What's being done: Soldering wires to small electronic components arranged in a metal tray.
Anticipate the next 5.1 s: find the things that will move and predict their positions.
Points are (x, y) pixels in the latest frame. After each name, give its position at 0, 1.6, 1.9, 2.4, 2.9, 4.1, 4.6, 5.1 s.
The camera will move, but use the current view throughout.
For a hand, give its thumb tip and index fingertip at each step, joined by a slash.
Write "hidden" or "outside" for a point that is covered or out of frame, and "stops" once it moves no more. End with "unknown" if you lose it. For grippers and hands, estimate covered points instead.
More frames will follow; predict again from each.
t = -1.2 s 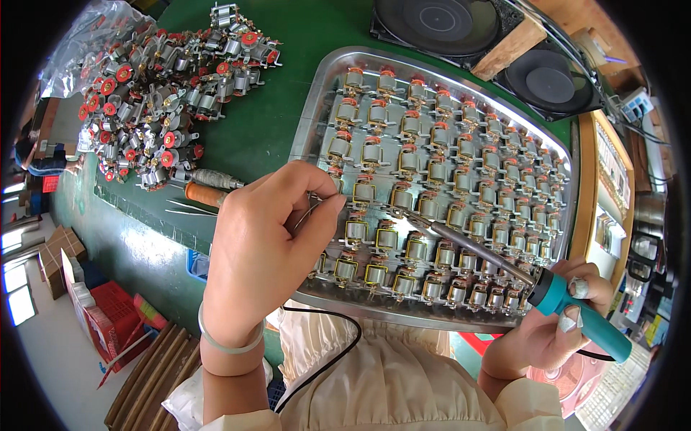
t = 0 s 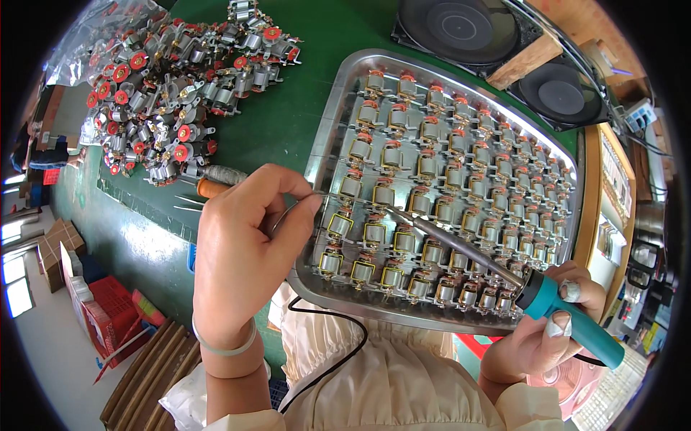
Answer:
teal-handled soldering iron: (526, 287) (525, 284) (526, 284) (525, 285) (536, 292) (498, 277) (498, 278) (510, 276)
thin silver solder wire: (323, 195) (329, 195) (330, 194) (333, 198) (300, 188) (301, 191) (300, 192) (292, 188)
left hand: (307, 204)/(297, 200) (311, 207)/(302, 203) (312, 207)/(302, 204) (316, 210)/(307, 207) (283, 198)/(276, 197) (282, 203)/(275, 198) (283, 205)/(275, 199) (276, 201)/(267, 198)
right hand: (558, 325)/(567, 285) (555, 320)/(563, 282) (555, 320)/(564, 281) (555, 321)/(562, 283) (565, 327)/(577, 295) (535, 317)/(543, 272) (535, 318)/(542, 275) (548, 317)/(560, 279)

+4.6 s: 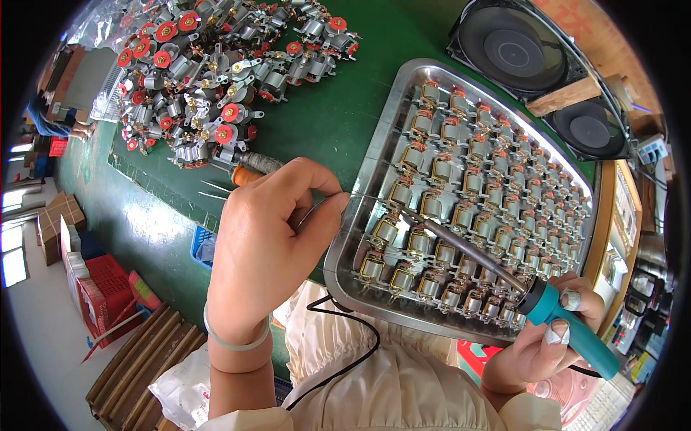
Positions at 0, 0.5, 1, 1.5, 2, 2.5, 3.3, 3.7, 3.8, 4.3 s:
teal-handled soldering iron: (528, 293) (538, 292) (541, 299) (560, 339) (583, 353) (607, 335) (610, 319) stops
thin silver solder wire: (350, 194) (340, 188) (337, 181) (276, 268) (284, 334) (471, 343) (574, 231) stops
left hand: (330, 205)/(323, 199) (322, 200)/(313, 196) (319, 192)/(313, 191) (267, 279)/(258, 282) (284, 333)/(280, 340) (463, 345)/(459, 355) (569, 232)/(569, 227) stops
right hand: (558, 330)/(565, 293) (571, 329)/(577, 298) (571, 334)/(580, 301) (575, 374)/(588, 341) (588, 379)/(598, 362) (611, 362)/(619, 347) (623, 335)/(623, 325) stops

